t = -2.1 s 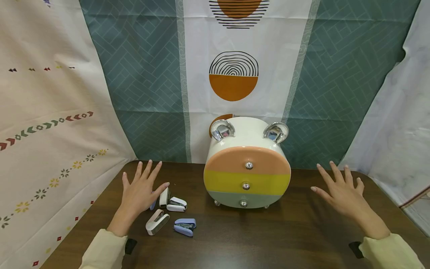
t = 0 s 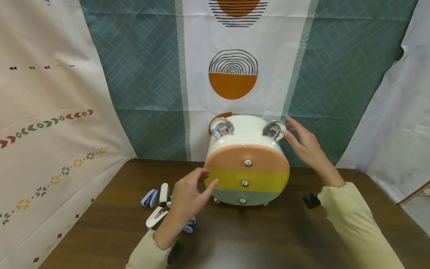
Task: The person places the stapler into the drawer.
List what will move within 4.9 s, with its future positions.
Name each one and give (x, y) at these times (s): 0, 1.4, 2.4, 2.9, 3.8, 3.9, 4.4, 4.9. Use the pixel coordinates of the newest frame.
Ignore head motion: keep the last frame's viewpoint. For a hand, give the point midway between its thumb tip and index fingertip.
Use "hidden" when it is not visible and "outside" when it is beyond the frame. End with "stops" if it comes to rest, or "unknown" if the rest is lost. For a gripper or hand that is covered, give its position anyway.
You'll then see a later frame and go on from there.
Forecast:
yellow drawer: (246, 181) (246, 180) (247, 184) (249, 195) (250, 204) (250, 204) (250, 209) (250, 210)
left hand: (212, 178) (243, 187) (243, 196) (245, 210) (247, 226) (247, 227) (245, 236) (247, 238)

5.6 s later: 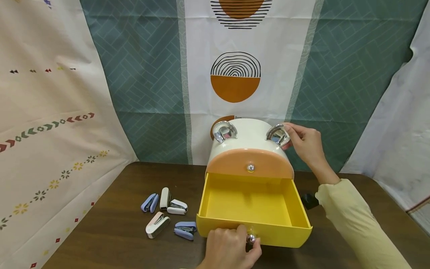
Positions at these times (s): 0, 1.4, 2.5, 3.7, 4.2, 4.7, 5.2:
small blue stapler: (185, 230) (185, 230) (185, 230) (176, 201) (198, 194) (224, 197) (236, 209)
left hand: (247, 246) (181, 216) (181, 231) (172, 202) (193, 195) (218, 198) (232, 210)

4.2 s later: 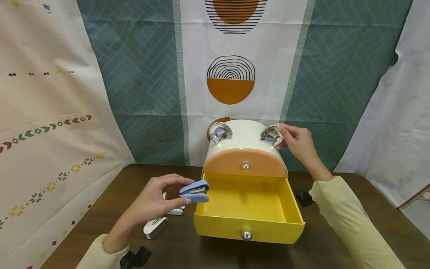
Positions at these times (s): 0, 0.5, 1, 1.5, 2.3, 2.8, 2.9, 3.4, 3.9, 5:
small blue stapler: (195, 192) (220, 195) (231, 207) (234, 213) (235, 217) stops
left hand: (190, 194) (214, 197) (228, 209) (230, 216) (229, 217) (218, 200) (210, 196) (181, 196) (162, 208) (154, 225)

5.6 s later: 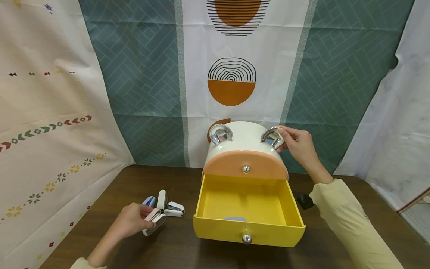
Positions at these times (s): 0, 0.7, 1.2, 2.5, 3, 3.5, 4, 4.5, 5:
pink and white stapler: (155, 221) (165, 202) (185, 192) (232, 204) (230, 208) (228, 212) (224, 213) stops
left hand: (152, 221) (164, 201) (185, 193) (228, 209) (220, 212) (218, 215) (218, 212) (203, 188) (164, 187)

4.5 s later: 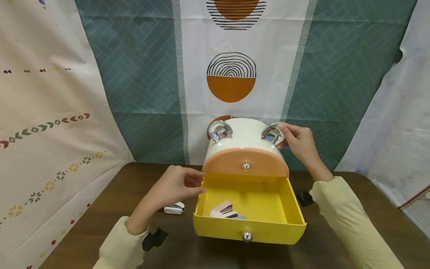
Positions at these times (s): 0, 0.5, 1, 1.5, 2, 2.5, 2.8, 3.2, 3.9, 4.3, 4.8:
small blue stapler: (147, 204) (147, 204) (147, 204) (148, 203) (148, 203) (144, 199) (143, 193) (152, 184) (209, 192) (237, 198) (250, 201)
left hand: (203, 186) (164, 186) (147, 196) (146, 209) (143, 211) (139, 204) (138, 196) (148, 187) (202, 194) (231, 198) (245, 205)

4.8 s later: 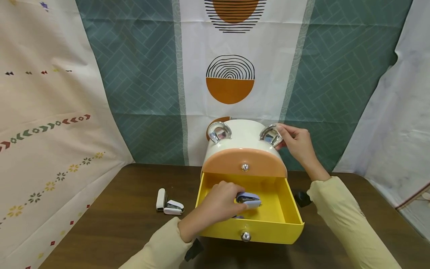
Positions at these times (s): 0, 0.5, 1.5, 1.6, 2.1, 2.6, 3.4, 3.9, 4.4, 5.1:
small white stapler: (173, 207) (173, 207) (173, 207) (173, 207) (173, 207) (173, 207) (175, 208) (175, 209) (171, 203) (169, 182)
left hand: (244, 204) (240, 212) (213, 187) (205, 184) (181, 194) (171, 205) (170, 209) (170, 210) (168, 201) (165, 182)

